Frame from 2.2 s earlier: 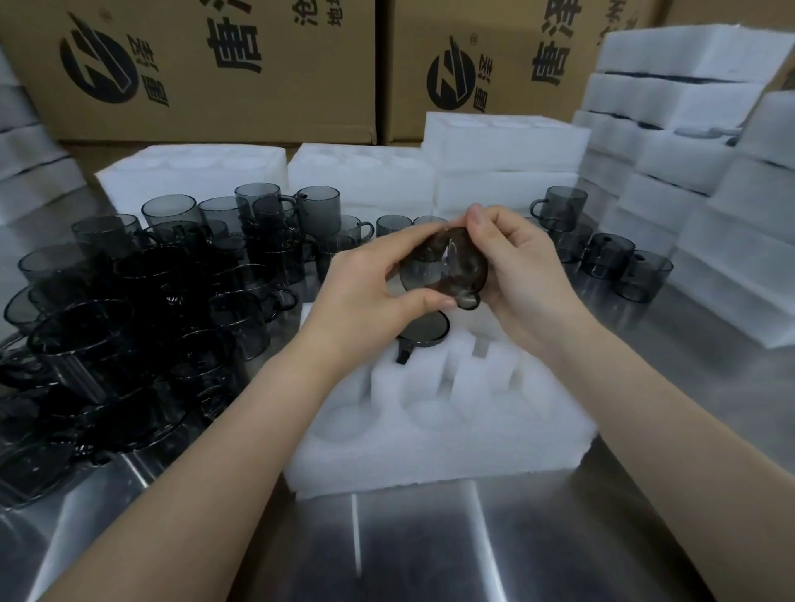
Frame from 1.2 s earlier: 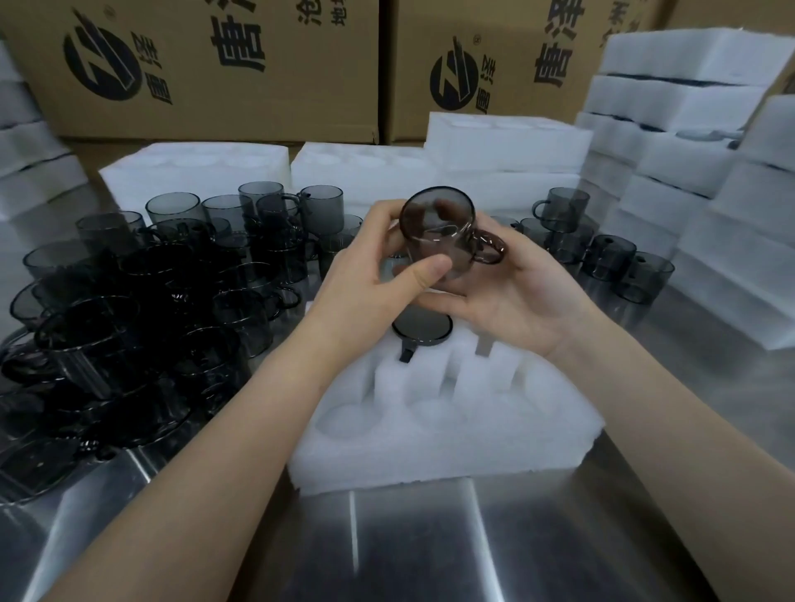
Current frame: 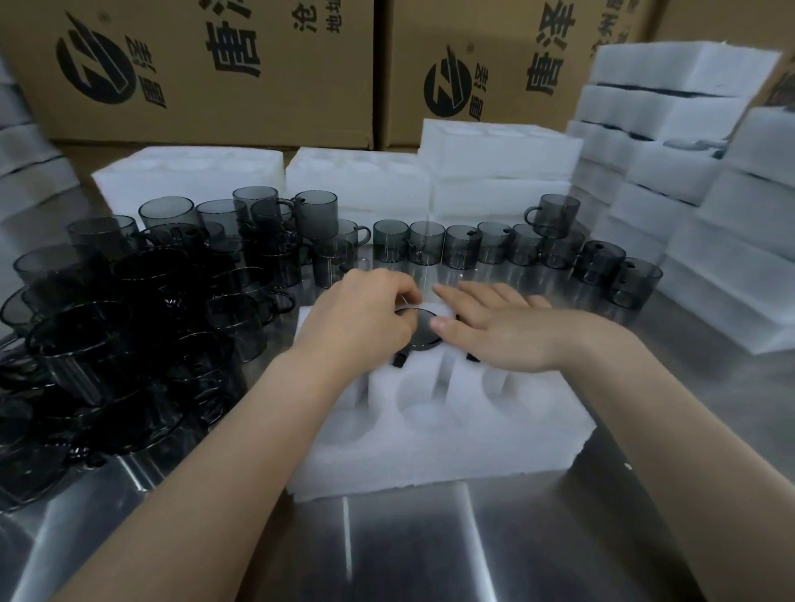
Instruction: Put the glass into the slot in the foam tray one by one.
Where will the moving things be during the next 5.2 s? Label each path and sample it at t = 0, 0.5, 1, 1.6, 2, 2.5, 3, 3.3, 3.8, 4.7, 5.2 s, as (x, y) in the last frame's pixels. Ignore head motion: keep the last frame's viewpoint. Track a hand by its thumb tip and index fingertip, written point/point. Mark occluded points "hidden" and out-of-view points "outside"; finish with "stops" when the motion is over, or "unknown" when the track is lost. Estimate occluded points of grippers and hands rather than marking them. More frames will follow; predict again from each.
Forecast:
smoky gray glass cup: (478, 323) (475, 340) stops
smoky gray glass cup: (555, 216) (555, 216) (547, 210) (435, 239) (401, 291) (412, 309) (400, 291) (408, 306) (403, 268) (398, 295) (402, 308)
left hand: (413, 306)/(423, 301) (408, 306)/(420, 304) (411, 309)/(421, 307) (411, 280)/(400, 219) (422, 301)/(403, 241) (433, 331)/(426, 240) (419, 306)/(407, 239) (442, 330)/(430, 254) (437, 290)/(394, 227) (429, 311)/(416, 241) (450, 325)/(440, 247)
right hand: (434, 318)/(434, 284) (535, 230)/(524, 221) (543, 219)/(553, 225) (436, 237)/(436, 227) (404, 291)/(403, 238) (396, 279)/(430, 264) (426, 278)/(405, 241) (395, 287)/(427, 262) (446, 223)/(394, 237) (438, 264)/(408, 238) (432, 227)/(442, 259)

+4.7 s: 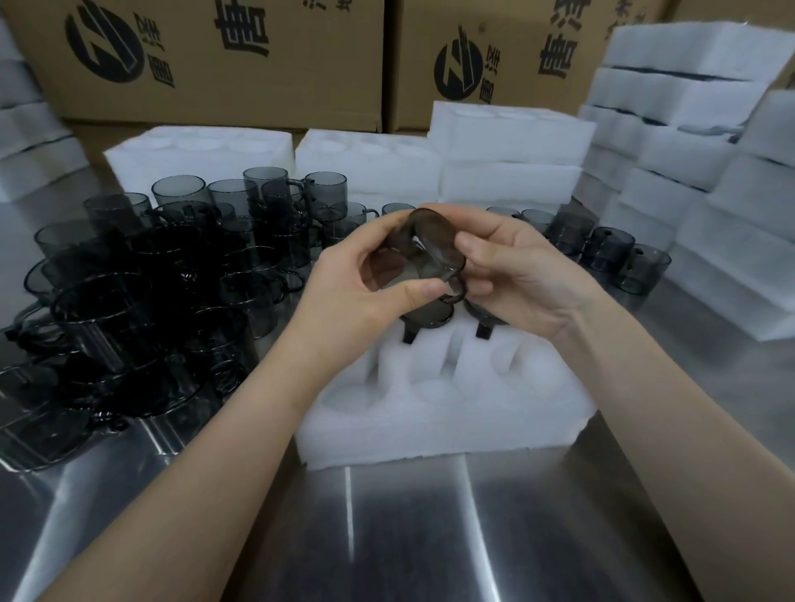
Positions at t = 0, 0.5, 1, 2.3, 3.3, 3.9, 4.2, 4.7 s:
smoky gray glass cup: (422, 252) (432, 260) (399, 230) (415, 236) (438, 244) (431, 249) stops
left hand: (440, 288)/(429, 219) (461, 302)/(453, 224) (420, 250)/(405, 207) (405, 232)/(403, 202) (443, 290)/(427, 213) (466, 297)/(439, 199) (448, 301)/(438, 201) (457, 300)/(424, 190)
right hand: (449, 242)/(421, 216) (445, 206)/(453, 238) (440, 221)/(441, 263) (447, 217)/(418, 201) (468, 188)/(431, 167) (453, 193)/(406, 231) (463, 188)/(406, 210) (445, 195)/(390, 225)

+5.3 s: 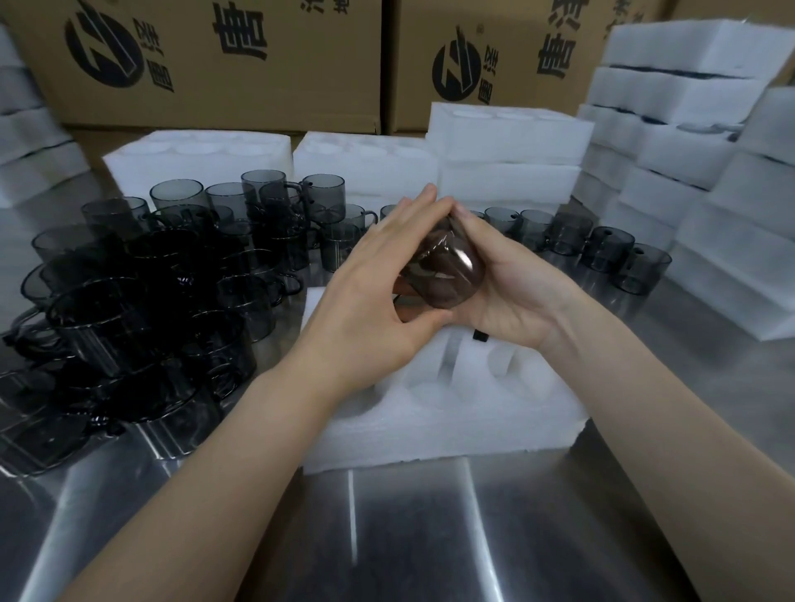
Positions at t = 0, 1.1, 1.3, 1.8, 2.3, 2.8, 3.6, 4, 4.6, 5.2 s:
smoky gray glass cup: (441, 264) (395, 281) (344, 356) (329, 376) (332, 374) (354, 381) stops
smoky gray glass cup: (323, 199) (323, 199) (323, 199) (323, 199) (323, 199) (323, 199) (344, 197) (410, 222) (418, 246) (417, 278)
left hand: (452, 313)/(442, 202) (319, 222)/(352, 237) (332, 263)/(356, 273) (336, 272)/(357, 277) (329, 271)/(353, 276) (345, 275)/(355, 274) (357, 281)/(361, 283) (443, 271)/(430, 269) (433, 294)/(377, 210) (441, 323)/(428, 247)
right hand: (441, 210)/(391, 226) (410, 236)/(398, 248) (336, 294)/(359, 326) (299, 321)/(362, 335) (288, 362)/(327, 292) (361, 210)/(352, 196) (356, 186)/(362, 192) (423, 214)/(431, 224) (428, 245)/(447, 195) (408, 241)/(443, 229)

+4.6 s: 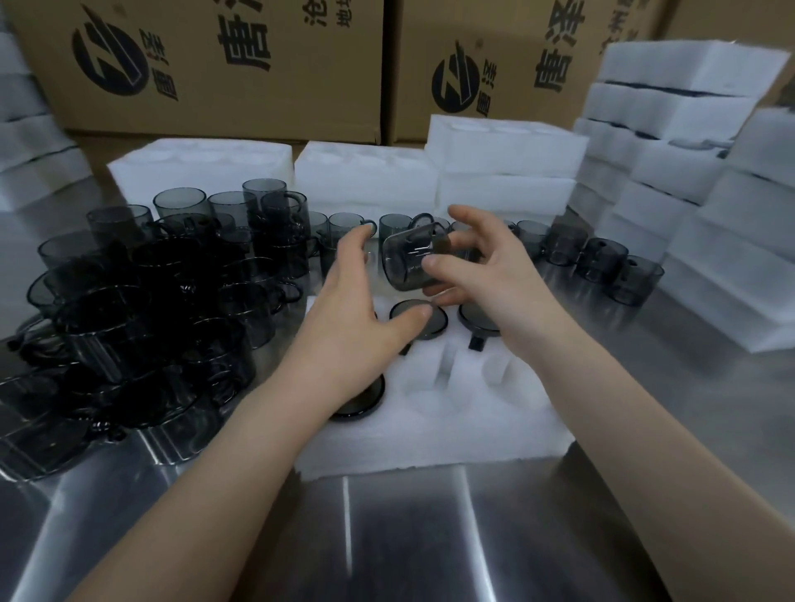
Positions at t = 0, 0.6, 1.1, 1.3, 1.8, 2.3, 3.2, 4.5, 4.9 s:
smoky gray glass cup: (416, 257) (414, 290) (394, 275) (392, 279) (409, 279) (391, 270) (369, 251) (396, 269) (393, 275)
left hand: (430, 305)/(376, 222) (438, 334)/(426, 259) (430, 319)/(404, 249) (425, 323)/(400, 256) (411, 329)/(418, 225) (399, 310)/(396, 233) (406, 279)/(377, 229) (419, 320)/(409, 230) (409, 319)/(406, 235)
right hand: (425, 257)/(445, 208) (407, 254)/(440, 242) (423, 286)/(410, 261) (414, 303)/(412, 269) (428, 243)/(416, 258) (437, 225)/(429, 266) (416, 254)/(410, 285) (421, 231)/(430, 253) (389, 264)/(422, 261)

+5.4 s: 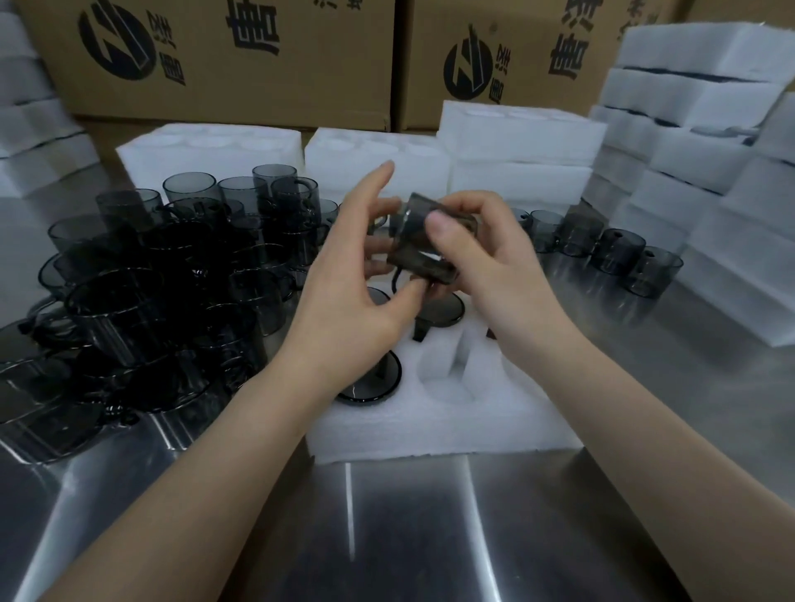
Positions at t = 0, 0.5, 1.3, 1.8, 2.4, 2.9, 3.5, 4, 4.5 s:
smoky gray glass cup: (431, 240) (430, 249) (437, 254) (424, 266) (458, 266) (433, 258) (429, 262) (413, 266) (425, 293)
left hand: (427, 284)/(403, 169) (436, 295)/(426, 195) (452, 307)/(430, 251) (453, 302)/(429, 196) (462, 313)/(465, 184) (462, 299)/(411, 170) (455, 283)/(418, 177) (428, 250)/(412, 184) (358, 206)/(411, 220)
right hand: (428, 219)/(432, 213) (422, 236)/(422, 202) (465, 200)/(418, 205) (436, 218)/(398, 248) (454, 195)/(393, 227) (429, 219)/(432, 206) (436, 213)/(397, 230) (429, 244)/(407, 236) (426, 290)/(398, 231)

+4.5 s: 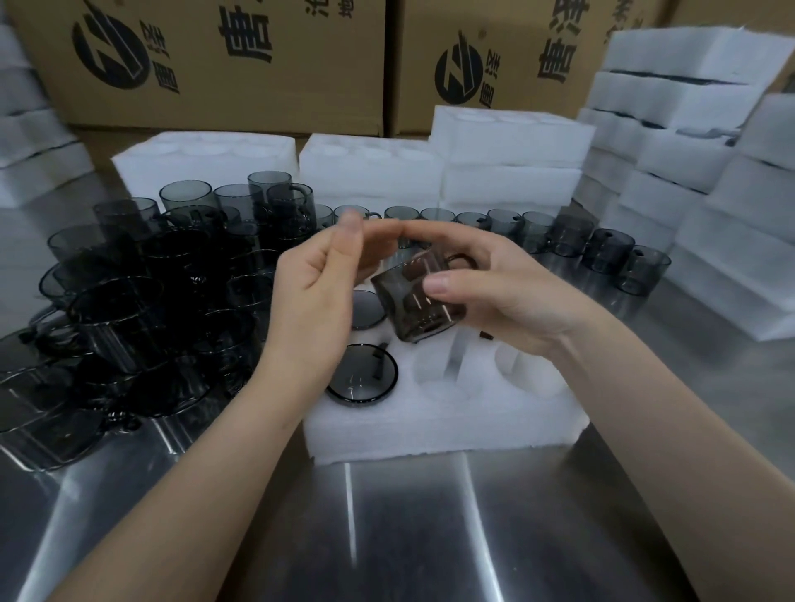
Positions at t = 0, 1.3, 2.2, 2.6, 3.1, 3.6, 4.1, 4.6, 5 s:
smoky gray glass cup: (419, 295) (455, 354) (445, 369) stops
smoky gray glass cup: (641, 271) (641, 271) (641, 271) (633, 266) (627, 262) (396, 242) (399, 260) (415, 279) (401, 256)
left hand: (352, 213)/(404, 225) (377, 257)/(402, 262) (392, 266)/(411, 281) (402, 280)/(419, 298) (399, 278)/(422, 296) (435, 294)/(394, 216) (433, 296)/(403, 230) (438, 322)/(432, 241) (426, 306)/(411, 231)
right hand: (419, 293)/(391, 236) (482, 375)/(407, 343) (421, 407)/(424, 351) (603, 243)/(603, 241) (620, 265)/(614, 267) (413, 255)/(406, 241) (406, 287)/(406, 238) (415, 220)/(442, 256) (442, 256)/(411, 232)

